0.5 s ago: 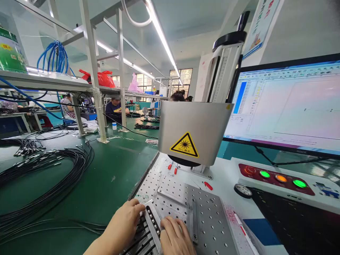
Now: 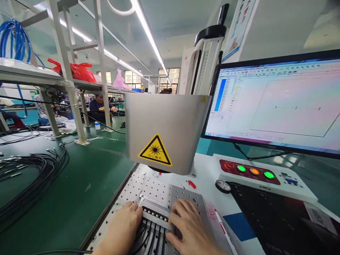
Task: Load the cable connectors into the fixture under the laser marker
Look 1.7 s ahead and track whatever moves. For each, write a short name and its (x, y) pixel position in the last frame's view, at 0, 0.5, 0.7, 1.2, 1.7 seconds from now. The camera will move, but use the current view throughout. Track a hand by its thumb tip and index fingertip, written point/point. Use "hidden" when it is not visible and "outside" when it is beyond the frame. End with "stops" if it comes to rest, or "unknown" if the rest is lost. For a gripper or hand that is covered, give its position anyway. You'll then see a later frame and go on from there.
grooved metal fixture base: (155, 227) (155, 226) (156, 227) (150, 219) (153, 224)
slotted metal fixture cover plate: (156, 213) (155, 214) (156, 215) (149, 209) (154, 212)
white marker pen with red end: (224, 230) (232, 241) (226, 233) (161, 202) (182, 213)
right hand: (167, 230)/(170, 228) (245, 239)/(226, 239) (210, 222)/(211, 226) (150, 200)/(152, 208) (167, 208)/(173, 220)

